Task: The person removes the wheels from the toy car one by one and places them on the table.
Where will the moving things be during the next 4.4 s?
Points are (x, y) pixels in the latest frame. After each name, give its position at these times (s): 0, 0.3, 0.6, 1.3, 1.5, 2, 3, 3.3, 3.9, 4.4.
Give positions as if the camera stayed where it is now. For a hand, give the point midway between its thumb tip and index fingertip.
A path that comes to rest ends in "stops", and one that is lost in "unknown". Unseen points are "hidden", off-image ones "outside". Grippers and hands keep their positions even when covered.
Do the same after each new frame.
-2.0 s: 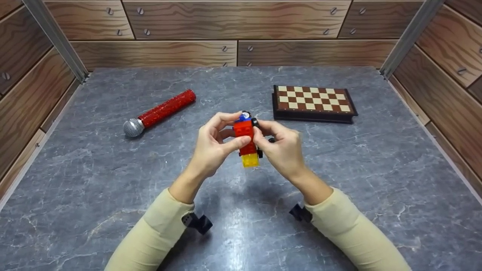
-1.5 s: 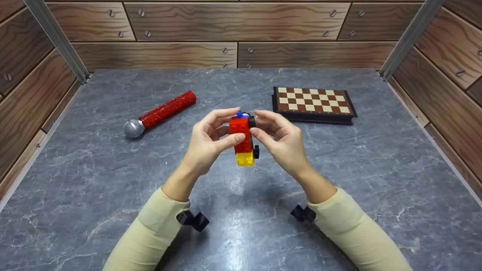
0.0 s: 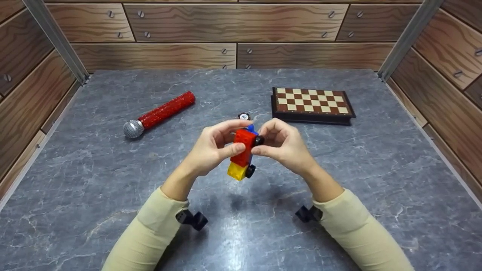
red, yellow and blue toy car: (242, 153) (242, 153) (243, 153) (243, 154) (243, 154) (244, 153) (237, 140) stops
black toy wheel: (259, 141) (259, 141) (259, 140) (259, 141) (260, 140) (261, 140) (265, 130) (267, 128) (276, 125) (291, 122)
black toy wheel: (250, 171) (251, 171) (252, 171) (252, 172) (253, 171) (253, 170) (247, 153) (251, 154) stops
left hand: (256, 139) (256, 138) (256, 138) (258, 140) (257, 139) (258, 139) (249, 129) stops
right hand: (263, 148) (263, 147) (264, 147) (264, 148) (264, 146) (265, 146) (269, 135) (273, 132) (284, 129) (298, 125)

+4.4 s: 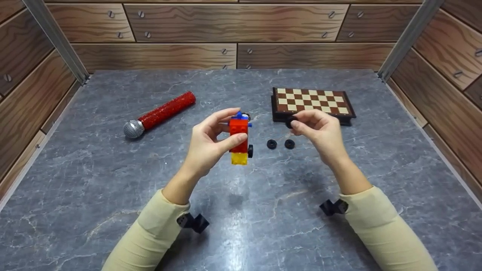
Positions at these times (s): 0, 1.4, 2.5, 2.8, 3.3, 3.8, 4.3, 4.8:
black toy wheel: (291, 122) (306, 143) stops
right hand: (298, 126) (313, 144) (317, 143) (315, 142) (296, 140) (275, 142) (262, 149) (258, 156)

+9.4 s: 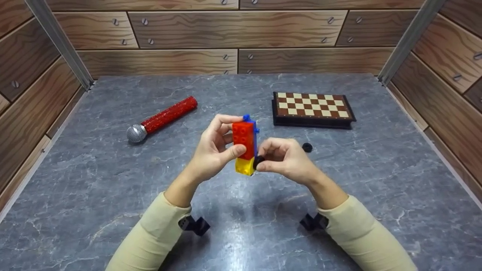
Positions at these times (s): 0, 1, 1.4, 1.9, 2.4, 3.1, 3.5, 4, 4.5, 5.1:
red, yellow and blue toy car: (244, 146) (245, 145) (245, 143) (245, 141) (238, 135) (239, 136) stops
black toy wheel: (259, 162) (260, 161) (260, 158) (260, 155) (261, 151) (269, 143) (277, 140) (295, 139) (311, 136) (321, 135)
left hand: (251, 137) (251, 137) (252, 136) (252, 134) (247, 131) stops
right hand: (264, 166) (265, 166) (265, 164) (266, 161) (265, 157) (276, 149) (284, 144) (300, 142) (317, 139) (327, 138)

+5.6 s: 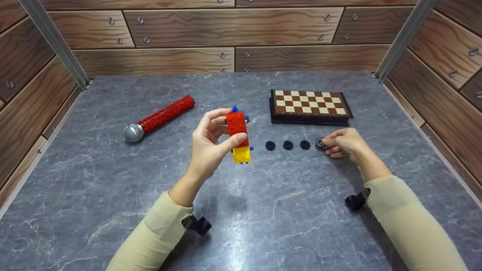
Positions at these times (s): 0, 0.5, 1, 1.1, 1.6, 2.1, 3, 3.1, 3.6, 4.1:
right hand: (327, 145) (328, 146) (331, 143) (330, 143) (307, 139) (279, 149) (255, 158) (256, 158) (259, 156) (263, 154)

